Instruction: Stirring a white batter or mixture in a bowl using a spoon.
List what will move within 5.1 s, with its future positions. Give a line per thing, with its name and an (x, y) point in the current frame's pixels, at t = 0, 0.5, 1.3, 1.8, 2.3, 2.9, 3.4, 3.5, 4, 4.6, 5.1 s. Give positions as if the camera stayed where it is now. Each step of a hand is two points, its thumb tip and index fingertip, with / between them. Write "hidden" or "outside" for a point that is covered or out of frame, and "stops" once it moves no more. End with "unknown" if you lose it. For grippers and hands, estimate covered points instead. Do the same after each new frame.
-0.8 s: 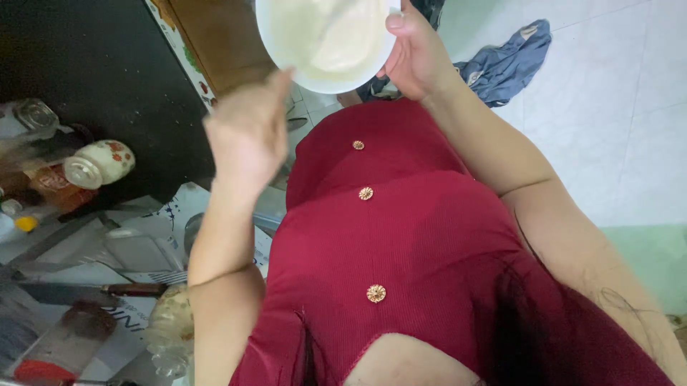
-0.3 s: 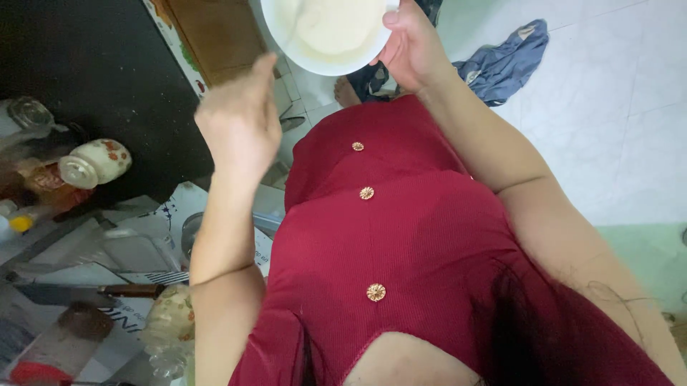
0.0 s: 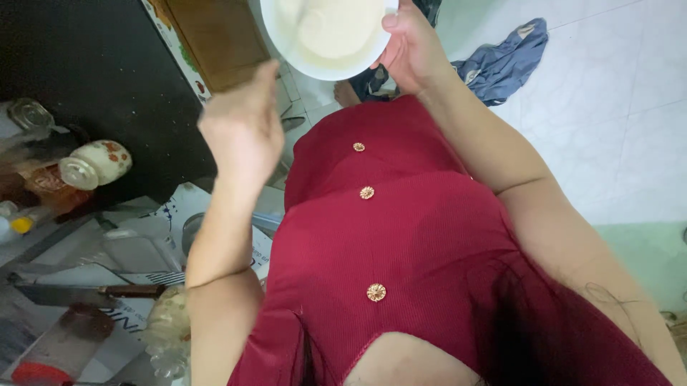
white bowl of batter: (328, 31) (322, 38) (319, 36) (324, 34) (321, 37) (320, 38) (321, 39) (322, 39) (321, 43) (315, 44) (326, 41)
metal spoon: (294, 34) (293, 31) (305, 59) (289, 47) (300, 52) (317, 59) (314, 61) (304, 59) (305, 71) (321, 62) (343, 74)
left hand: (273, 86)/(279, 65) (259, 75)/(271, 58) (283, 82)/(299, 75) (257, 96)/(264, 80) (274, 93)/(277, 78) (287, 99)/(290, 84) (282, 103)/(289, 88) (269, 104)/(276, 96) (281, 107)/(275, 87) (298, 107)/(296, 89) (315, 127)/(325, 101)
right hand: (389, 18)/outside (382, 14)/(357, 11) (370, 27)/(352, 4) (380, 23)/(356, 5) (383, 31)/(361, 5) (383, 30)/(360, 11) (384, 31)/(360, 9) (385, 31)/(363, 8) (382, 34)/(359, 7) (381, 35)/(357, 6) (388, 23)/(366, 0)

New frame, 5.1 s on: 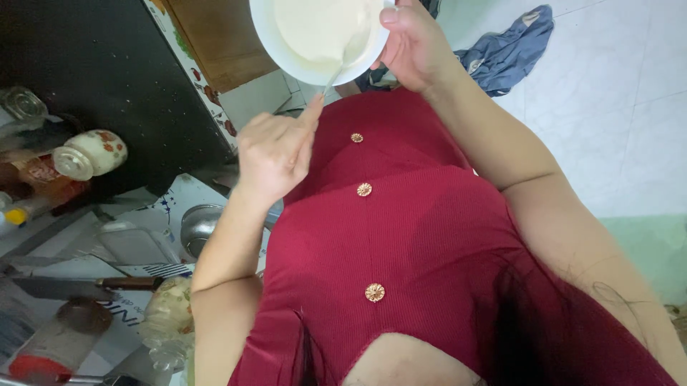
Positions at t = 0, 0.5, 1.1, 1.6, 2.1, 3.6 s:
metal spoon: (340, 69) (278, 44) (307, 44) (332, 48) (305, 58) (321, 47)
left hand: (312, 124)/(322, 98) (249, 93)/(246, 72) (276, 90)/(279, 69) (308, 103)/(309, 80) (257, 101)/(258, 80) (281, 90)/(284, 69)
right hand: (387, 14)/outside (387, 21)/(360, 1) (383, 28)/outside (382, 20)/(357, 1) (395, 5)/(367, 3) (396, 15)/outside

